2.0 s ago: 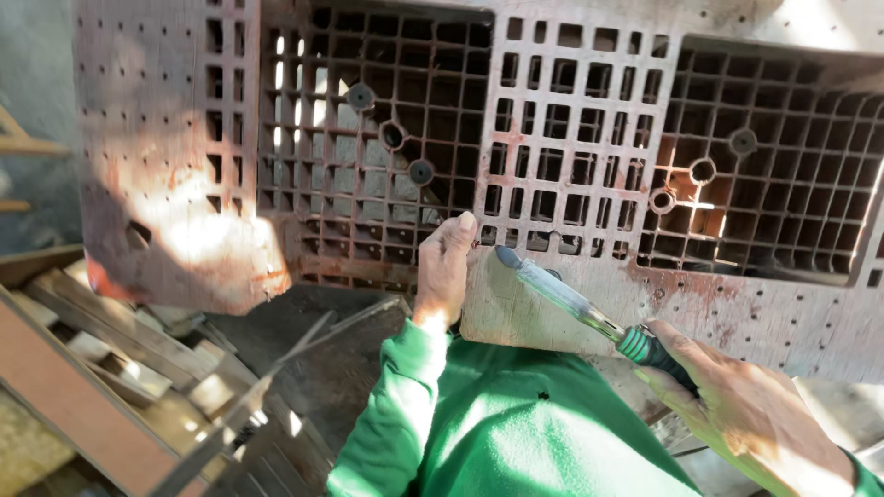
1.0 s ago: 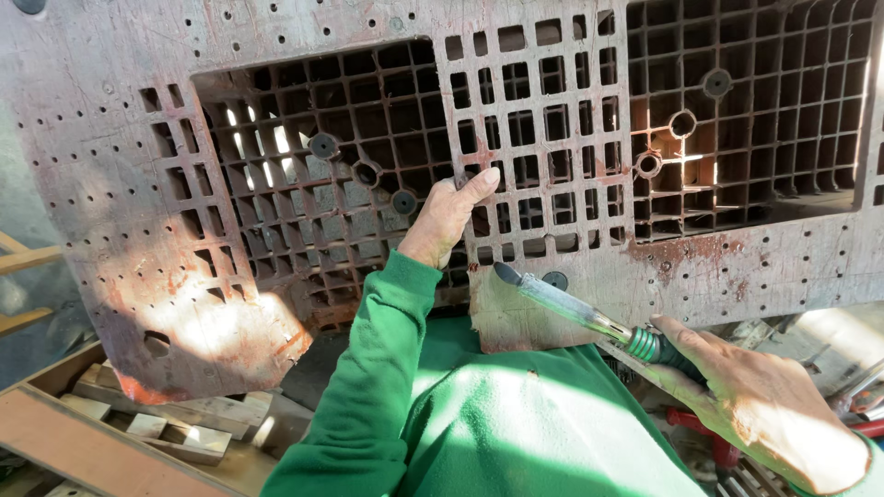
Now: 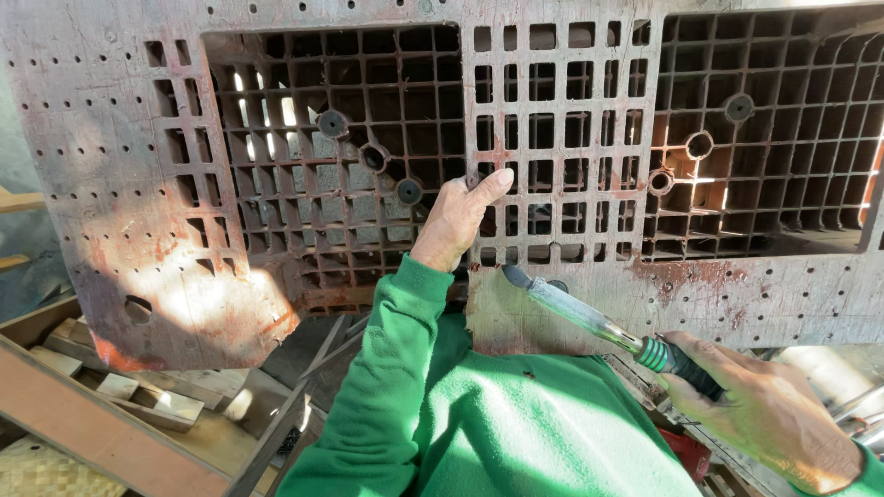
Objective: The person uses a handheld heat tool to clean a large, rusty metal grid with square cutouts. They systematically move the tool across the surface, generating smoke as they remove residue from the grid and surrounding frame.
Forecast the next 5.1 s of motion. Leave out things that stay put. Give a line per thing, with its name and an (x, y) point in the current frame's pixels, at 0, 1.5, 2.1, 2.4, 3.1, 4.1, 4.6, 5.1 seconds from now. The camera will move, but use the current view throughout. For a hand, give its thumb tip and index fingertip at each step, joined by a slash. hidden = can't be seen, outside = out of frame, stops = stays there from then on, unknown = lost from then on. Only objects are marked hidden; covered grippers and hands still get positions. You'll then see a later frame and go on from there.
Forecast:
green-handled soldering iron: (622, 338) (637, 304) (635, 303) (634, 304) (639, 302) (638, 322) (632, 332) (661, 340)
left hand: (506, 173)/(478, 219) (504, 178)/(466, 222) (504, 179)/(467, 226) (502, 180)/(466, 225) (505, 181)/(461, 223) (439, 197)/(475, 196) (443, 259)/(458, 235) (533, 217)/(537, 184)
right hand: (670, 397)/(671, 332) (690, 349)/(674, 281) (691, 347)/(676, 282) (688, 346)/(675, 279) (702, 346)/(683, 290) (688, 371)/(689, 316) (687, 381)/(688, 327) (705, 398)/(714, 344)

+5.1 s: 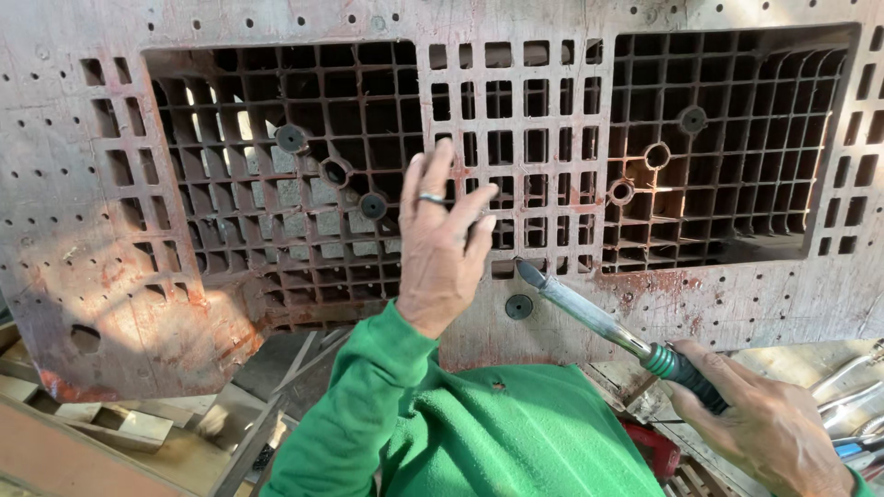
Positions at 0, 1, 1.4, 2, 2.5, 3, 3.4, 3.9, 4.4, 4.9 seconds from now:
green-handled soldering iron: (628, 342) (617, 330) (615, 333) (602, 337) (591, 344) (605, 336) (606, 330) (603, 318) (596, 317) (595, 313)
left hand: (489, 225)/(491, 192) (494, 252)/(499, 206) (502, 254)/(506, 204) (503, 248)/(503, 198) (505, 251)/(493, 209) (510, 244)/(491, 204) (507, 242)/(487, 200) (495, 242)/(476, 203) (485, 245)/(472, 203) (481, 240)/(472, 198)
right hand: (671, 398)/(679, 344) (661, 384)/(671, 329) (652, 388)/(664, 332) (636, 395)/(655, 339) (618, 395)/(640, 355) (628, 384)/(652, 338) (627, 374)/(654, 326) (633, 363)/(647, 303) stops

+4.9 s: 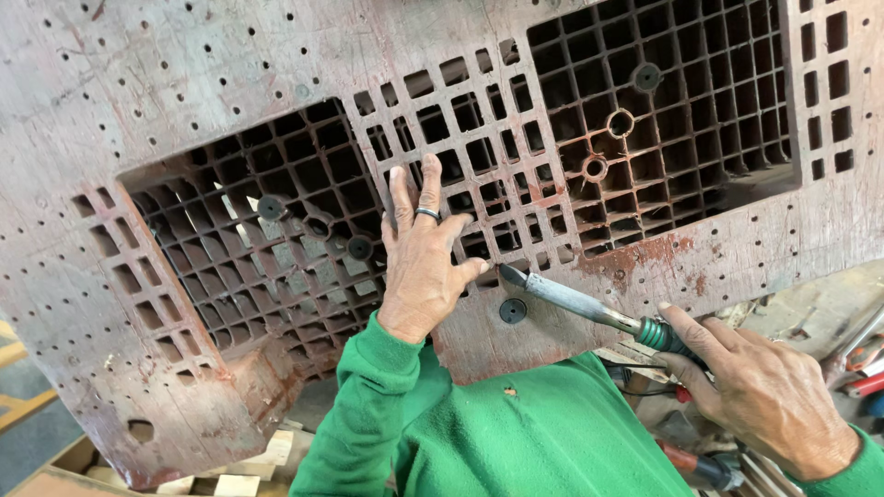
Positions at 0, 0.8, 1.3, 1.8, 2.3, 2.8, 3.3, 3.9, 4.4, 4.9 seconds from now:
green-handled soldering iron: (619, 322) (609, 320) (609, 331) (608, 336) (594, 335) (600, 328) (603, 324) (610, 303) (602, 295) (601, 293)
left hand: (486, 272)/(470, 231) (481, 268)/(468, 228) (483, 264)/(470, 222) (479, 259)/(470, 222) (448, 196)/(445, 162) (542, 138)/(536, 71) (549, 130)/(539, 58) (546, 134)/(539, 65) (505, 212)/(493, 132) (501, 211)/(491, 131)
right hand: (673, 367)/(673, 306) (657, 366)/(660, 306) (649, 373)/(655, 319) (648, 382)/(662, 337) (619, 407)/(619, 366) (647, 377)/(638, 357) (636, 374)/(636, 319) (660, 347)/(648, 298) (658, 335)/(644, 287) (654, 334)/(638, 277)

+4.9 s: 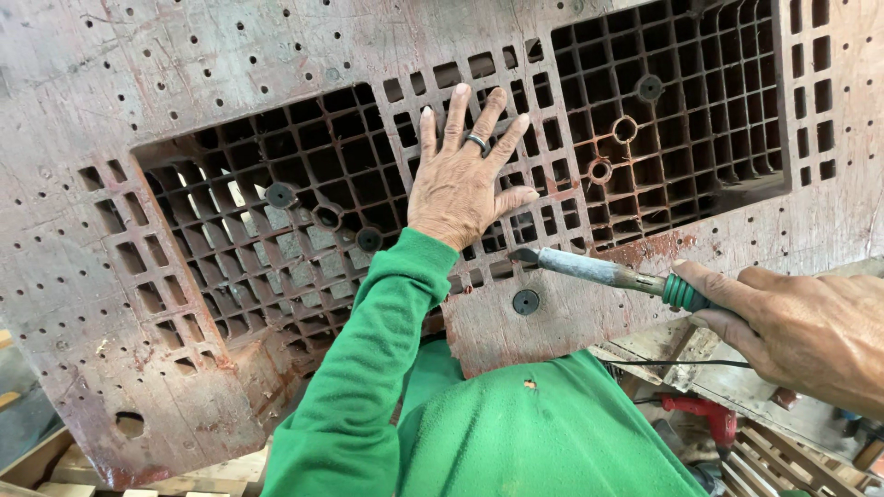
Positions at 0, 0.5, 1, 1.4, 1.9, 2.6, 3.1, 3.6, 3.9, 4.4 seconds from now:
green-handled soldering iron: (641, 282) (637, 275) (642, 299) (636, 329) (633, 310) (640, 299) (638, 299) (627, 320) stops
left hand: (538, 199)/(527, 118) (537, 201)/(527, 120) (541, 200)/(534, 117) (544, 192)/(531, 111) (544, 187)/(531, 110) stops
right hand: (700, 321)/(678, 264) (697, 312)/(673, 261) (702, 349)/(676, 296) (684, 376)/(678, 324) (681, 355)/(675, 302) (699, 353)/(687, 290) (700, 358)/(691, 298) (658, 377)/(661, 316) (654, 377)/(657, 316) (650, 368)/(647, 304)

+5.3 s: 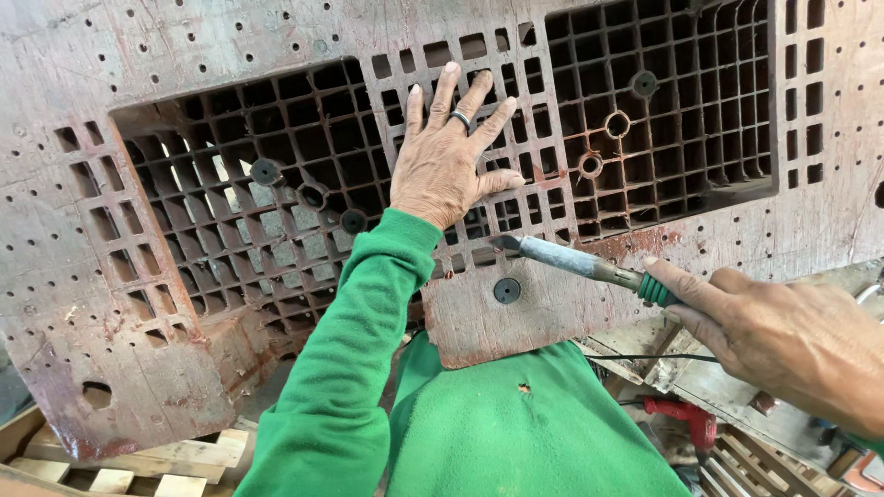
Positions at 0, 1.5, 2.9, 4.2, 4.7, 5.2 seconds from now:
green-handled soldering iron: (619, 276) (601, 318) (595, 373) (601, 342) (621, 307) (615, 309)
left hand: (525, 187)/(515, 102) (526, 176)/(510, 97) (458, 164)/(448, 126) (459, 293)/(452, 264) (455, 285)/(429, 258) outside/(569, 475)
right hand: (679, 326)/(665, 271) (632, 366)/(630, 311) (622, 426)/(627, 374) (641, 394)/(634, 338) (632, 322)/(636, 277) unknown

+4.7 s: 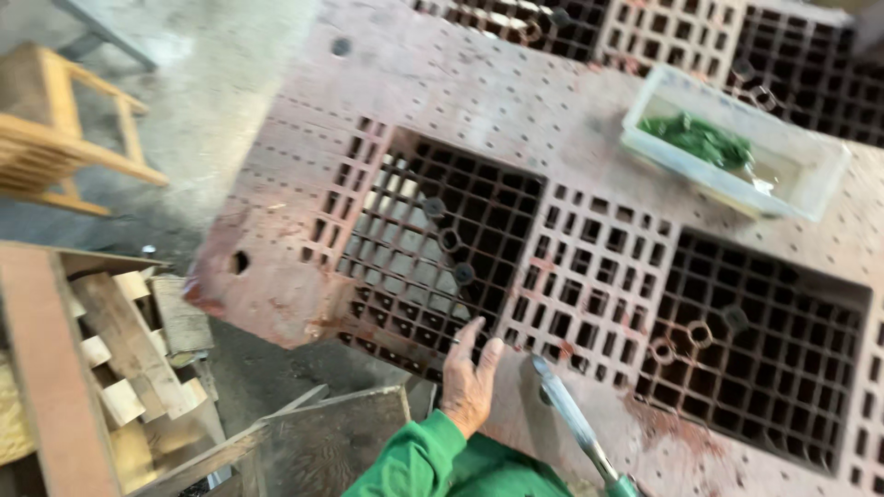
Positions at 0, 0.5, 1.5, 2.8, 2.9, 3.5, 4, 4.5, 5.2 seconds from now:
green-handled soldering iron: (599, 458) (596, 453) (589, 441) (589, 433) (590, 429) (578, 437) (573, 427) (564, 425) (577, 409)
left hand: (495, 341)/(476, 317) outside/(601, 424) (431, 301)/(432, 282) (443, 314)/(455, 317) (440, 314)/(451, 321) (459, 285)/(460, 296) (480, 225)/(477, 258) (481, 215)/(459, 246) (486, 210)/(458, 246)

